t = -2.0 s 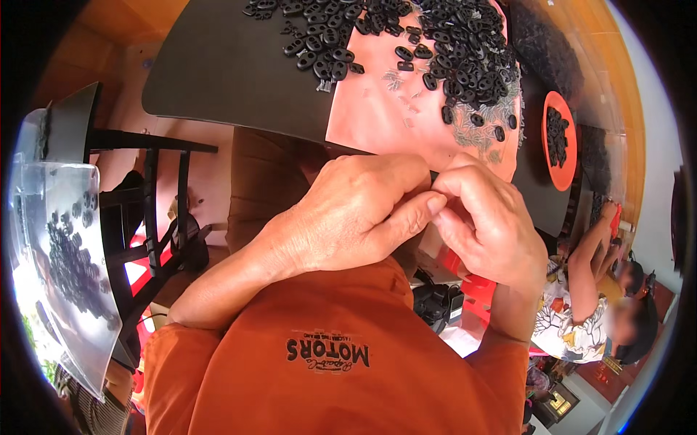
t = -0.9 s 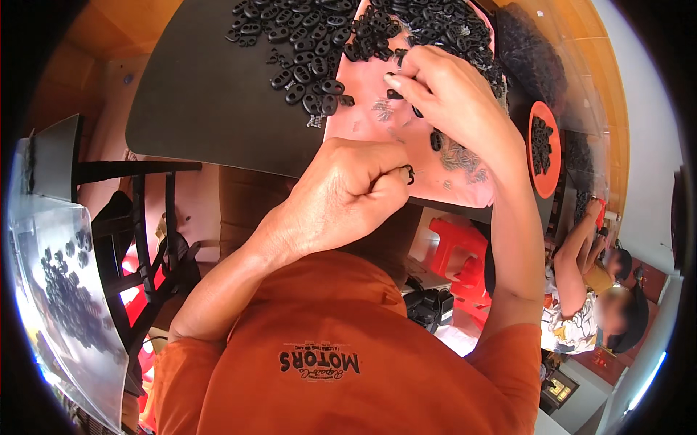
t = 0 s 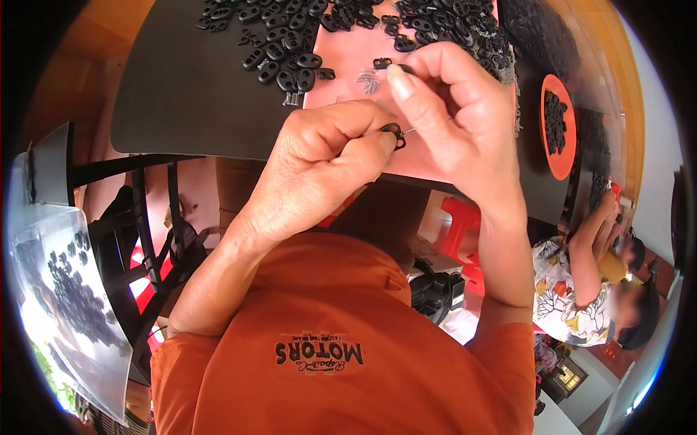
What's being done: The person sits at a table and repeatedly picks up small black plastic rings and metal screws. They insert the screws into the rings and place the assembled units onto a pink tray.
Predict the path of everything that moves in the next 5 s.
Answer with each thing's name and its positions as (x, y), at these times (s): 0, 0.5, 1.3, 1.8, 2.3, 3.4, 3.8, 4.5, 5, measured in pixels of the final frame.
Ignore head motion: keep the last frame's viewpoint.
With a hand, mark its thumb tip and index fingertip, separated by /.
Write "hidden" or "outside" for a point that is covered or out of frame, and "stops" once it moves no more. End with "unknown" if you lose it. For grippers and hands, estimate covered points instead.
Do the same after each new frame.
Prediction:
black oval cord-lock shell: (404, 70) (413, 87) (426, 117) (425, 119) (418, 121) (426, 119) (422, 122) (409, 134) (401, 132)
left hand: (381, 140)/(382, 164) (397, 132)/(389, 150) (388, 125)/(393, 134) (384, 124)/(387, 135) (382, 119)/(388, 164) (394, 127)/(400, 132) (391, 128)/(394, 138) (394, 141)/(396, 147) (394, 136)/(391, 146)
right hand: (398, 86)/(404, 82) (401, 79)/(401, 80) (430, 117)/(432, 120) (429, 124)/(431, 123) (408, 128)/(417, 106) (438, 107)/(426, 114) (433, 108)/(424, 125) (409, 120)/(412, 130) (401, 120)/(411, 126)

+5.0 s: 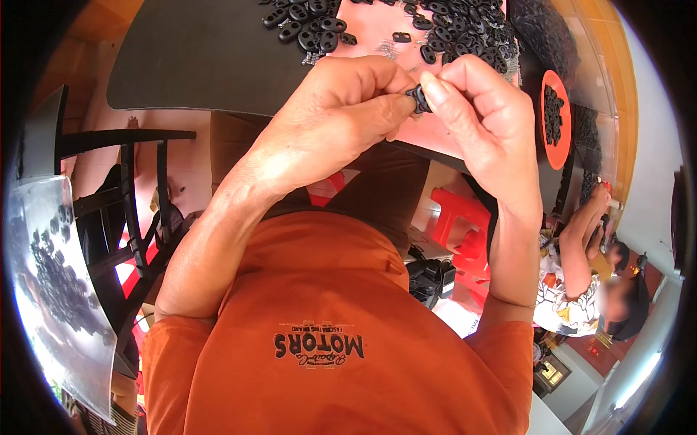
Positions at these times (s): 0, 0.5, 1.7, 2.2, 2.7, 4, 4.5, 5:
black plastic cord-lock plunger: (414, 100) (413, 95) hidden (409, 127) (428, 140) hidden hidden hidden
black oval cord-lock shell: (423, 98) (423, 84) hidden (415, 128) (433, 141) hidden hidden hidden
black oval cord-lock shell: hidden hidden hidden hidden hidden (437, 60) (352, 36) (361, 34)
left hand: (417, 101)/(410, 113) (398, 80)/(406, 95) (396, 117)/(382, 149) (396, 112)/(386, 145) (419, 130)/(408, 162) (389, 256)/(378, 255) (381, 250)/(373, 247) (369, 226)/(356, 225)
right hand: (426, 86)/(433, 94) (388, 111)/(424, 75) (396, 138)/(416, 126) (456, 132)/(440, 125) (454, 140)/(438, 153) (447, 67)/(445, 43) (349, 39)/(352, 20) (379, 35)/(382, 21)

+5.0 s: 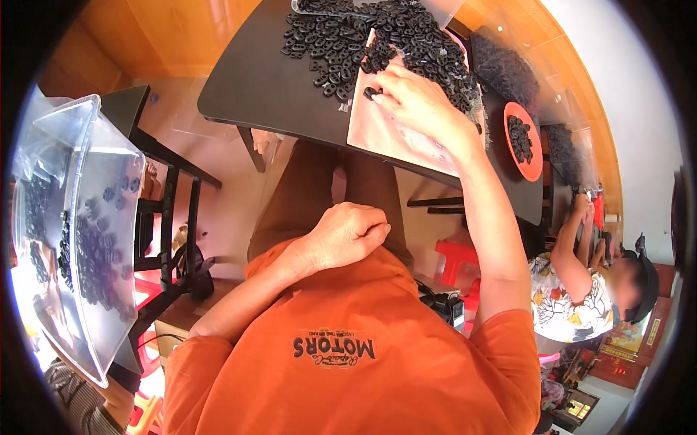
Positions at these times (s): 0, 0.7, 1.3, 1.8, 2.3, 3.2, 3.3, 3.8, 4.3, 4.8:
black plastic cord-lock plunger: hidden (380, 83) (380, 94) (370, 93) (383, 100) (388, 115) (389, 117) (392, 127) (391, 121) (392, 121)
left hand: (382, 228)/(372, 231) (387, 216)/(375, 220) (392, 217)/(381, 221) (389, 200)/(379, 205) (378, 134)/(377, 159) (392, 140)/(397, 158) (394, 141)/(399, 152) (386, 123)/(390, 137) (386, 117)/(393, 130) (388, 118)/(392, 130)
right hand: (381, 95)/(382, 86) (383, 91)/(398, 94) (383, 80)/(384, 77) (381, 95)/(371, 82) (391, 103)/(394, 108) (398, 131)/(417, 144) (401, 125)/(417, 140) (401, 78)/(408, 75) (403, 83)/(405, 80) (411, 104)/(408, 107)

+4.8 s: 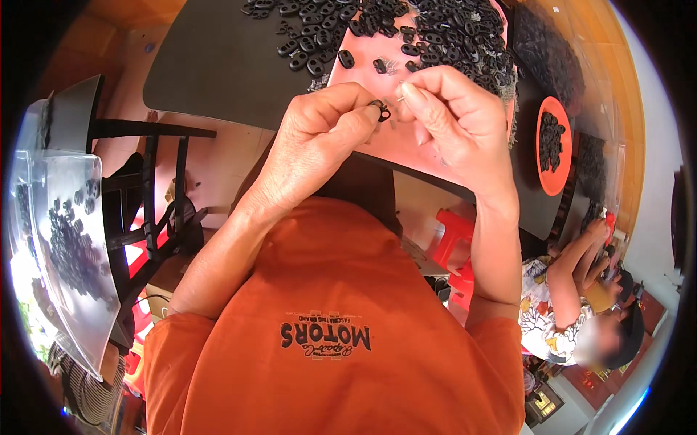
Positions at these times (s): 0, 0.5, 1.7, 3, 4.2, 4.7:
black oval cord-lock shell: (345, 59) (345, 59) (345, 59) (345, 59) hidden (357, 72)
black plastic cord-lock plunger: (380, 111) (381, 114) (378, 116) (382, 124) (386, 134) (381, 138)
small metal spring: (400, 99) (389, 108) (384, 109) (390, 120) (396, 131) (391, 134)
left hand: (373, 109)/(379, 124) (377, 117)/(372, 135) (372, 114)/(368, 133) (375, 127)/(376, 139) (373, 136)/(372, 149) (370, 136)/(367, 151)
right hand: (409, 95)/(406, 97) (391, 100)/(395, 107) (389, 94)/(390, 110) (394, 119)/(403, 119) (352, 56)/(361, 58) (385, 80)/(368, 62)

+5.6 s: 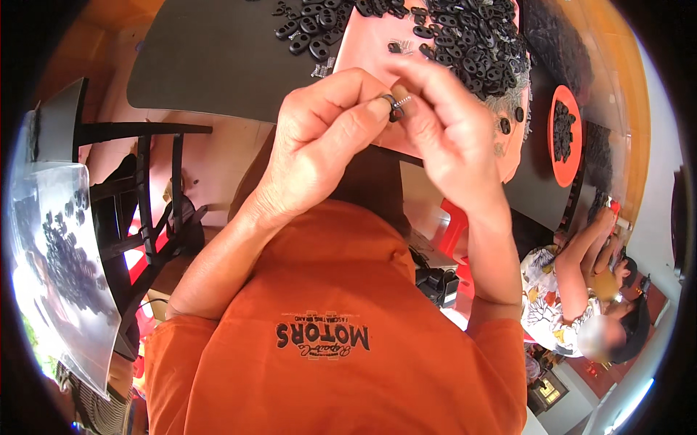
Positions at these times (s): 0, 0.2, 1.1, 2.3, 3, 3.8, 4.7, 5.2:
black oval cord-lock shell: (414, 83) (430, 93) (410, 102) (408, 84) (404, 112) (398, 100) (394, 108) (396, 108)
black plastic cord-lock plunger: (392, 108) (392, 109) (398, 109) (399, 93) (396, 98) (392, 105) (390, 118) (390, 119)
left hand: (380, 104)/(391, 117) (380, 102)/(390, 115) (390, 110)/(394, 125) (388, 89)/(394, 111) (387, 100)/(392, 124) (377, 97)/(394, 116) (373, 101)/(394, 116) (375, 105)/(376, 136)
right hand: (403, 96)/(398, 82) (437, 84)/(432, 79) (420, 94)/(410, 90) (404, 105)/(419, 61) (389, 134)/(414, 98) (395, 123)/(413, 129) (404, 133)/(409, 140) (396, 127)/(406, 137)

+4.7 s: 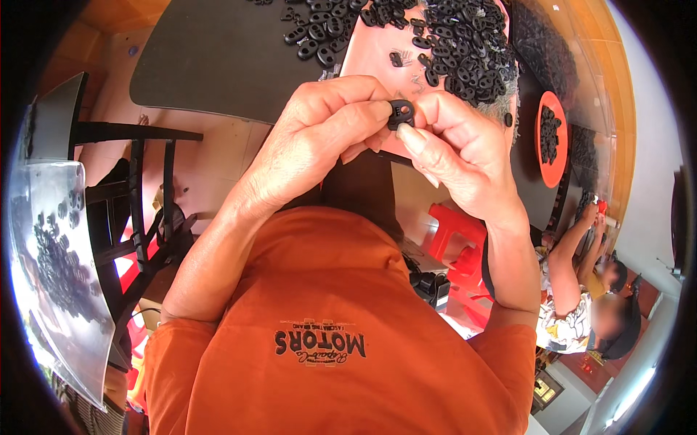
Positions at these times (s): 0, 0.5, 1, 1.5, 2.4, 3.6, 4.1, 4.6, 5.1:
black oval cord-lock shell: (401, 112) (403, 112) (398, 116) (394, 124) (396, 126) (389, 141) (404, 134) hidden hidden
black plastic cord-lock plunger: (394, 122) (394, 123) (389, 123) (393, 133) (394, 138) hidden (400, 142) hidden hidden
left hand: (379, 106)/(396, 121) (381, 109)/(381, 139) (374, 112)/(392, 127) (373, 115)/(374, 140) (375, 123)/(391, 130) (367, 133)/(363, 154) (393, 128)/(390, 144) (391, 131)/(381, 145) (391, 145)/(371, 164)
right hand: (408, 136)/(412, 143) (400, 131)/(409, 140) (390, 138)/(410, 134) (378, 147)/(412, 120) (380, 155)/(415, 125) (374, 160)/(410, 143) (432, 131)/(430, 124) (468, 122)/(462, 135) (558, 129)/(554, 127)

